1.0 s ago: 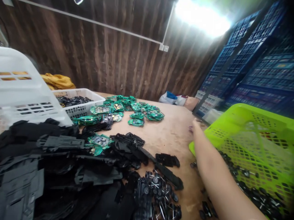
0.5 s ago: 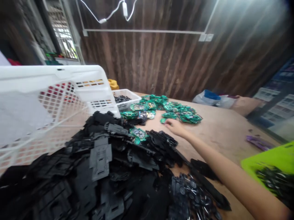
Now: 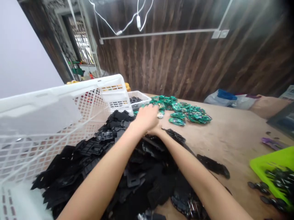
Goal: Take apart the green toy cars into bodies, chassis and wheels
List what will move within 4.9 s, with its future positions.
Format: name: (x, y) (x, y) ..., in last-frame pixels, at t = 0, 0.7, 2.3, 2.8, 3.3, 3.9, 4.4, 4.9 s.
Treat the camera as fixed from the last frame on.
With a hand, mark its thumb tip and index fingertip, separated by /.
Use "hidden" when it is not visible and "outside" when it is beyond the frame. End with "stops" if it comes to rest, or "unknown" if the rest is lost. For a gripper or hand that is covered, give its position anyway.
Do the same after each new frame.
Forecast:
green toy car body with silver interior: hidden hidden (215, 131) (224, 141) (224, 141) (224, 141) hidden hidden
bunch of green toy car bodies: (156, 112) (156, 112) (203, 129) (205, 134) (205, 134) (201, 133) (200, 143) (200, 143)
cluster of green toy car shells: (142, 114) (144, 116) (173, 117) (159, 113) (159, 113) (159, 114) (164, 111) (155, 113)
pair of green toy car shells: (177, 119) (177, 119) (177, 119) (177, 119) (177, 119) (177, 119) (177, 119) (181, 125)
left hand: (155, 119)/(155, 115) (143, 117)/(143, 115) (183, 114)/(175, 114) unknown
right hand: (145, 130)/(146, 127) (147, 136)/(149, 123) (209, 132)/(207, 129) (185, 134)/(184, 130) (164, 144)/(163, 138) (193, 128)/(194, 124) (184, 124)/(186, 118) (176, 119)/(179, 118)

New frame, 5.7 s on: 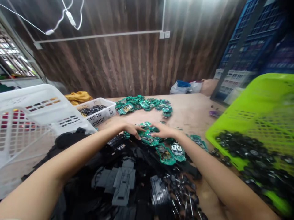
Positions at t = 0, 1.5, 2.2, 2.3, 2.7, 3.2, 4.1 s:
green toy car body: (164, 154) outside (197, 178) (199, 180) (204, 200) (182, 160) (182, 160)
cluster of green toy car shells: (136, 133) (155, 151) hidden hidden hidden hidden hidden
pair of green toy car shells: (150, 136) (171, 152) hidden hidden hidden hidden hidden
left hand: (140, 140)/(147, 131) outside outside outside outside outside outside
right hand: (152, 136)/(151, 130) outside (235, 211)/(222, 202) (231, 211)/(214, 202) (230, 215)/(215, 212) (229, 211)/(218, 197) outside

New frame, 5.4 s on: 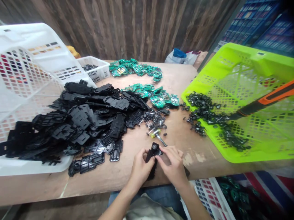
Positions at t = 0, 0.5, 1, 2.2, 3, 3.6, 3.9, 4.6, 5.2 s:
black toy car chassis: (152, 160) (151, 158) (147, 164) (139, 146) (131, 153) (138, 160) hidden hidden hidden
green toy car body: hidden hidden hidden hidden (155, 96) (145, 156) (143, 156) (141, 165) (140, 163)
metal axle with black wheels: (156, 149) (155, 148) (154, 149) (129, 144) (122, 146) hidden hidden hidden (131, 158)
metal axle with black wheels: hidden hidden hidden (147, 147) (136, 160) hidden hidden hidden hidden
left hand: (156, 157)/(153, 156) (155, 158)/(156, 156) (154, 161)/(149, 158) (139, 145)/(132, 140) (126, 152)/(123, 146) (140, 159)/(138, 147) (143, 160)/(139, 148) (141, 169)/(135, 154) (140, 161)/(138, 150)
right hand: (157, 157)/(158, 150) (156, 155)/(156, 150) (154, 155)/(151, 142) (150, 157)/(147, 158) (152, 102)/(157, 99) (142, 162)/(146, 147) (142, 162)/(146, 147) (143, 163)/(142, 150) (145, 156)/(146, 159)

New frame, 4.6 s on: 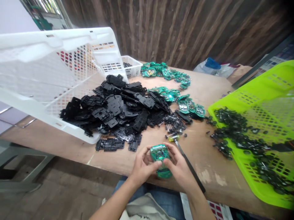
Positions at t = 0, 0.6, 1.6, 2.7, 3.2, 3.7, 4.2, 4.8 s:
small hammer with yellow head and black handle: (187, 162) (187, 162) (187, 162) hidden (182, 169) (185, 171) stops
black toy car chassis: hidden hidden hidden (159, 160) (167, 162) hidden hidden hidden
green toy car body: (161, 160) (158, 159) (160, 161) hidden (165, 154) (172, 169) (198, 162) (196, 161)
black toy car chassis: hidden hidden hidden hidden hidden hidden (139, 137) (157, 148)
metal axle with black wheels: hidden (150, 152) (151, 158) hidden hidden hidden hidden hidden
left hand: (161, 163)/(156, 149) (158, 157)/(158, 147) (162, 165)/(159, 160) (154, 153)/(153, 149) (163, 159)/(171, 148) (163, 172)/(177, 165) (141, 128)/(137, 119) (146, 142)/(148, 140)
right hand: (164, 159)/(163, 147) (163, 154)/(163, 158) (165, 168)/(162, 160) unknown

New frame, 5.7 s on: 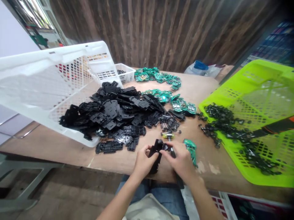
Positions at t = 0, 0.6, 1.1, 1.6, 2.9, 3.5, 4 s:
black toy car chassis: (155, 155) (150, 158) (141, 145) (141, 143) (139, 154) (144, 156) hidden
green toy car body: (178, 106) (178, 106) (178, 106) (178, 106) (160, 152) (150, 155) (153, 169)
metal axle with black wheels: (164, 147) (154, 145) (133, 141) (132, 140) (135, 144) hidden hidden
metal axle with black wheels: hidden hidden (159, 133) (146, 145) (142, 160) hidden hidden
left hand: (158, 154)/(156, 152) (156, 157)/(153, 155) (141, 141)/(135, 138) (140, 139)/(135, 137) (136, 148)/(132, 140) (151, 156)/(147, 145) (157, 171)/(151, 156)
right hand: (167, 149)/(169, 144) (154, 153)/(153, 143) (154, 137)/(161, 127) (146, 153)/(148, 137) (153, 154)/(157, 144) (148, 161)/(151, 146) (152, 159)/(152, 152)

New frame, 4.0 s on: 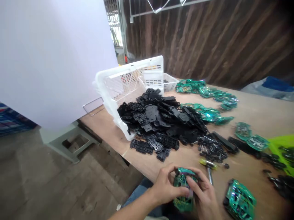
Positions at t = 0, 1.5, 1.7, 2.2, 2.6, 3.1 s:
green toy car body: (185, 188) (190, 180) (189, 180) (193, 183) stops
metal axle with black wheels: hidden (175, 169) (174, 168) (176, 169) (180, 179) (177, 174)
left hand: (193, 195)/(185, 173) (187, 176)/(183, 164) (187, 178)/(184, 165) (187, 179)/(184, 172) (175, 178)/(179, 174) (185, 181)/(184, 179)
right hand: (186, 177)/(185, 169) (190, 188)/(187, 173) (187, 173)/(186, 175) (193, 188)/(191, 185) (196, 183)/(190, 175) (194, 191)/(186, 177)

